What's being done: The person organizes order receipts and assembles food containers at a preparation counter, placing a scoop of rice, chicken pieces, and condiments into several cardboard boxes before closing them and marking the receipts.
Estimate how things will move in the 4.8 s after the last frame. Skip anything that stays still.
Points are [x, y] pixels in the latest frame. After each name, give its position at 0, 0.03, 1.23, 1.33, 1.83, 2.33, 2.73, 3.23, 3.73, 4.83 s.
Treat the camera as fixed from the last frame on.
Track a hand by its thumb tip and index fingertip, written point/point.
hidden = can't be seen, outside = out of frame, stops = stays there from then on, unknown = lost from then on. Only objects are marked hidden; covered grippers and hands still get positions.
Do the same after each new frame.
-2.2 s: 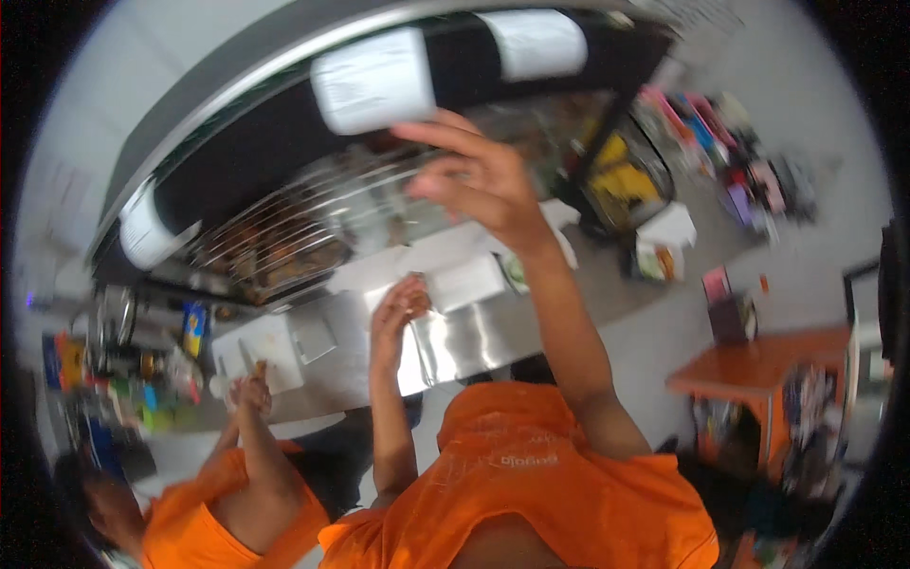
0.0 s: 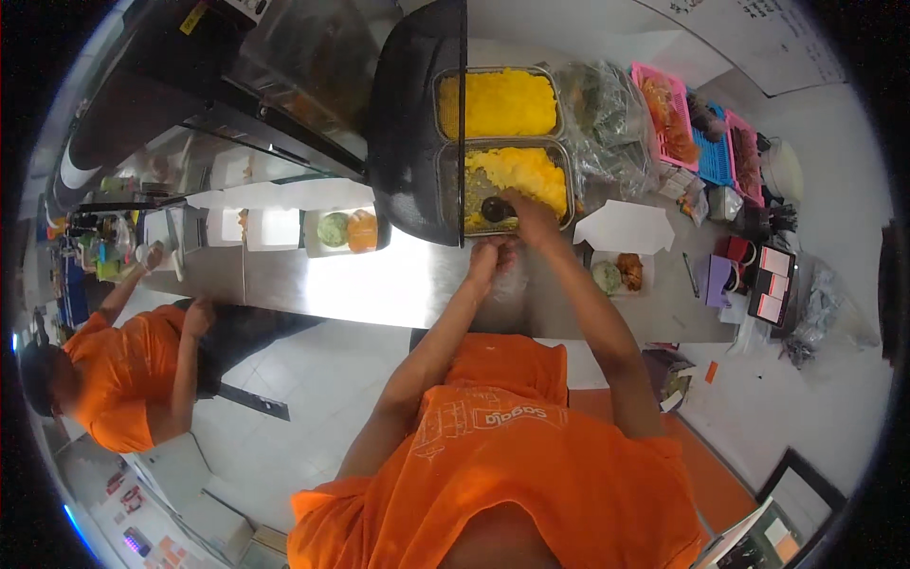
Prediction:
black serving scoop: [495, 209] [500, 206] [521, 213] [528, 215] [625, 285] [586, 230] [529, 193] [541, 207] [516, 279] [506, 281]
left hand: [500, 233]/[507, 231] [502, 233]/[508, 231] [505, 231]/[508, 232] [505, 233]/[507, 232] [499, 230]/[503, 230] [495, 228]/[500, 231] [502, 226]/[507, 229] [508, 227]/[511, 230] [390, 292]/[400, 281] [328, 248]/[330, 247]
right hand: [513, 217]/[506, 192] [515, 215]/[510, 189] [534, 203]/[539, 206] [550, 213]/[550, 216] [627, 299]/[641, 281] [580, 246]/[594, 225] [538, 209]/[543, 182] [542, 197]/[550, 198] [529, 272]/[528, 276] [503, 294]/[504, 283]

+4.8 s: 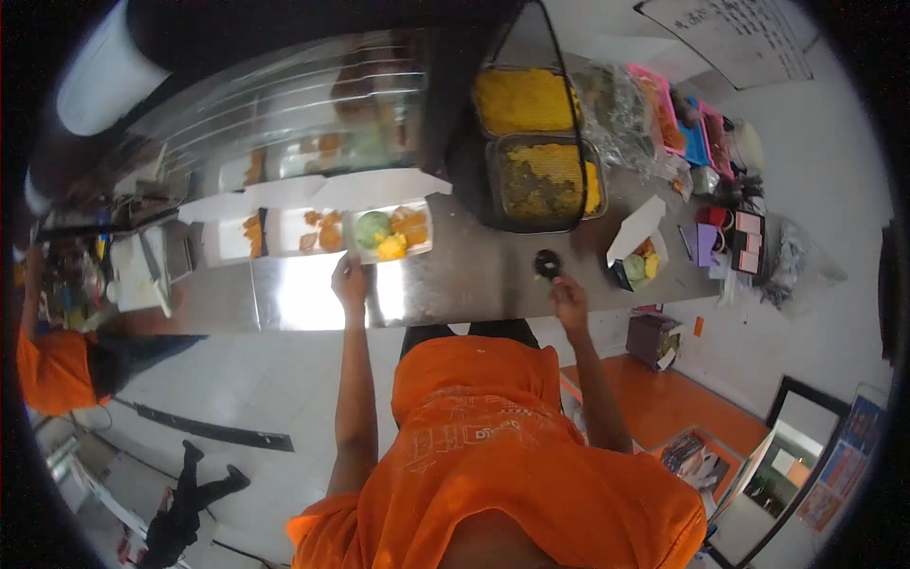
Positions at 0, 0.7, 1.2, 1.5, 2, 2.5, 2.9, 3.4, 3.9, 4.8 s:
black serving scoop: [547, 265] [528, 178] stops
orange cardboard meal box with green rice and katsu: [391, 233] [397, 283] [416, 304] [422, 304] [443, 311] [449, 309] [449, 307] [448, 305] [448, 307] [442, 311]
left hand: [354, 251]/[353, 250] [378, 311]/[375, 308] [402, 334]/[398, 329] [401, 335]/[401, 331] [410, 338]/[409, 336] [418, 337]/[417, 337] [419, 335]/[419, 335] [418, 333]/[419, 332] [421, 334]/[423, 333] [402, 319]/[395, 311]
right hand: [548, 277]/[543, 267] [610, 121]/[624, 102] [600, 118]/[596, 123] [588, 119]/[589, 110] [593, 112]/[596, 105] [598, 120]/[597, 106] [611, 108]/[609, 104] [624, 121]/[619, 119] [667, 193]/[662, 203] [525, 267]/[513, 264]

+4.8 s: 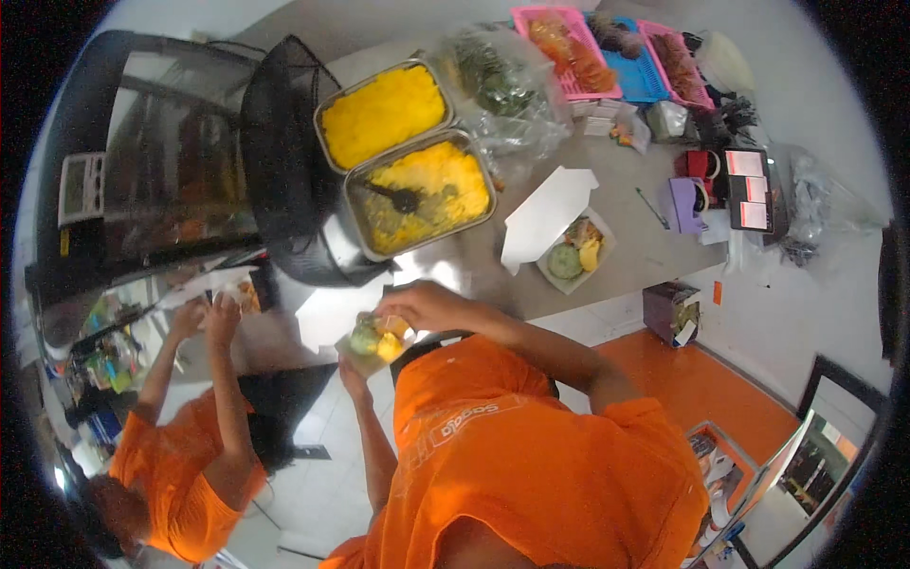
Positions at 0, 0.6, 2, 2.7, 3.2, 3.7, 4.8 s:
orange cardboard meal box with green rice and katsu: [375, 339] [363, 361] [368, 366] [393, 332] [391, 335] [473, 309] [546, 216]
white paper receipt: hidden hidden hidden [350, 349] [326, 349] [355, 315] [478, 301]
small sauce packet: hidden hidden [647, 181] [392, 324] [567, 211] stops
left hand: [344, 351]/[345, 341] [325, 370]/[329, 367] [338, 370]/[338, 362] [353, 347]/[363, 340] [327, 342]/[327, 336] [351, 329]/[339, 312] [474, 306]/[459, 282]
right hand: [402, 301]/[387, 300] [627, 65]/[629, 67] [662, 160]/[660, 159] [384, 340]/[390, 335] [430, 298]/[431, 291] [524, 286]/[528, 282] [650, 204]/[654, 194]

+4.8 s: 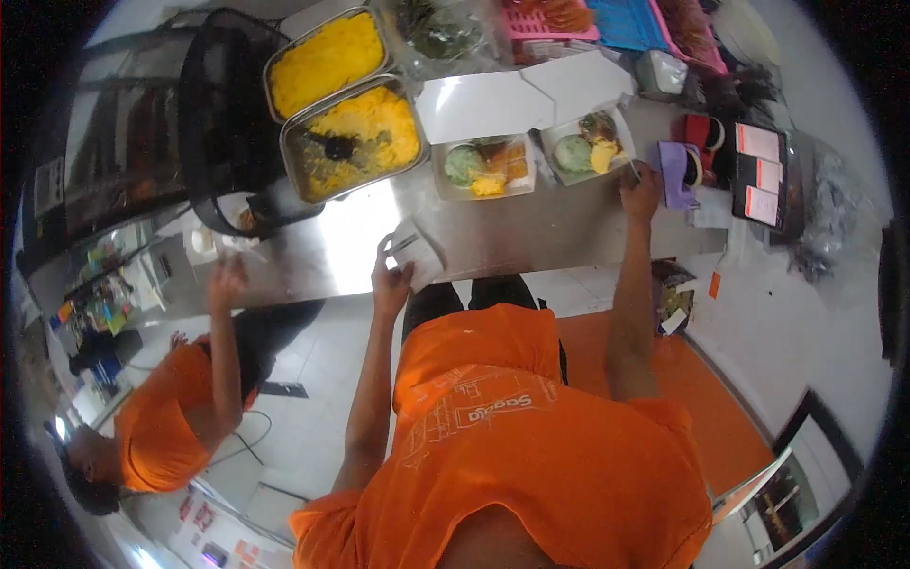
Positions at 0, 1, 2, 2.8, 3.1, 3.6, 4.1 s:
orange cardboard meal box with green rice and katsu: [485, 168] [485, 168] [485, 168] [485, 168] [485, 168] [472, 210] [470, 215]
white paper receipt: [414, 253] [419, 242] [419, 243] [420, 244] [427, 244] [439, 252] [453, 261]
dark pen: [634, 171] [451, 289] [451, 291] [530, 263] [567, 204] hidden hidden
left hand: [410, 259]/[395, 232] [435, 273]/[419, 226] [435, 270]/[420, 224] [433, 267]/[421, 225] [436, 267]/[432, 228] [466, 271]/[476, 252] [457, 139]/[448, 99]
right hand: [633, 168]/[639, 158] [436, 268]/[436, 260] [437, 271]/[436, 264] [512, 247]/[517, 232] [524, 210]/[526, 188] [471, 234]/[467, 227] [539, 143]/[543, 128]

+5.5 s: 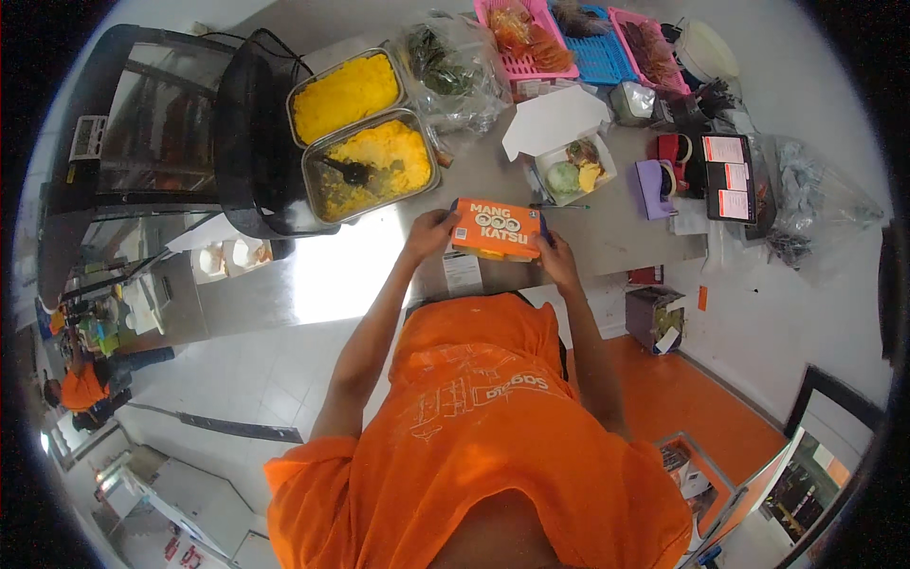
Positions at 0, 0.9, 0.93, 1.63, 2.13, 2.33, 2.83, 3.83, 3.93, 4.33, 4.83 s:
left hand: [461, 209]/[456, 215] [482, 268]/[501, 246] [482, 267]/[500, 247] [482, 267]/[496, 250] [490, 258]/[500, 237] [492, 257]/[505, 230] [500, 237]/[504, 215] [540, 138]/[526, 116] [524, 131]/[491, 117] [529, 172]/[522, 172] [534, 160]/[520, 166]
right hand: [534, 228]/[536, 228] [570, 226]/[571, 215] [601, 213]/[602, 204] [664, 230]/[661, 230] [510, 261]/[509, 266] [505, 261]/[506, 269] [529, 254]/[537, 258] [599, 169]/[605, 165] [593, 166]/[600, 164] stops

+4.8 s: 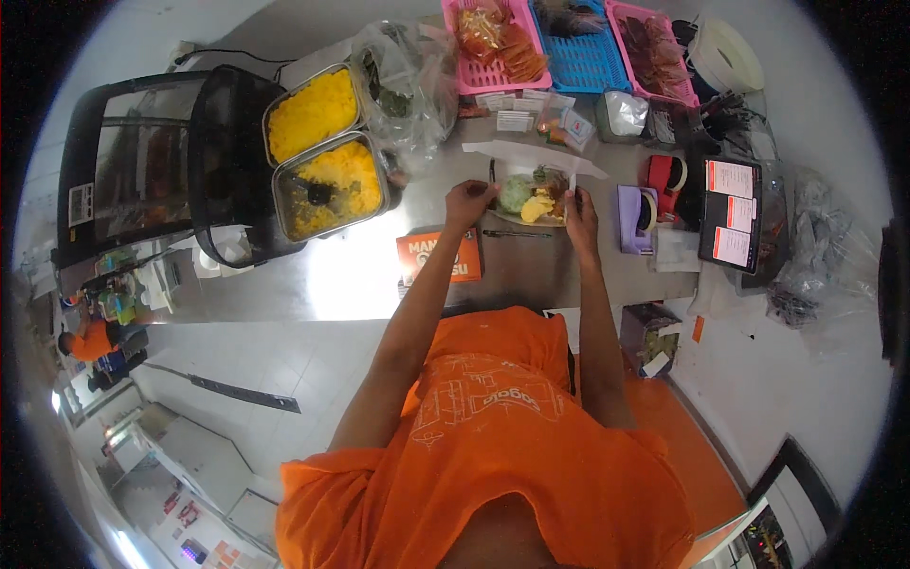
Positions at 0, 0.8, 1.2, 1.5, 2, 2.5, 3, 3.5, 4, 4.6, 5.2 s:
left hand: [500, 180]/[489, 184] [502, 201]/[522, 172] [505, 219]/[529, 181] [510, 223]/[527, 187] [510, 214]/[528, 182] [505, 185]/[497, 182] [504, 207]/[492, 189] [501, 228]/[520, 204] [525, 227]/[528, 222] [524, 226]/[531, 220] [531, 225]/[532, 207]
right hand: [573, 187]/[578, 185] [559, 212]/[556, 184] [559, 222]/[559, 186] [562, 224]/[553, 190] [554, 214]/[547, 189] [568, 194]/[574, 192] [568, 204]/[572, 203] [570, 233]/[577, 217] [646, 238]/[653, 236] [637, 255]/[632, 258] [540, 225]/[538, 235]

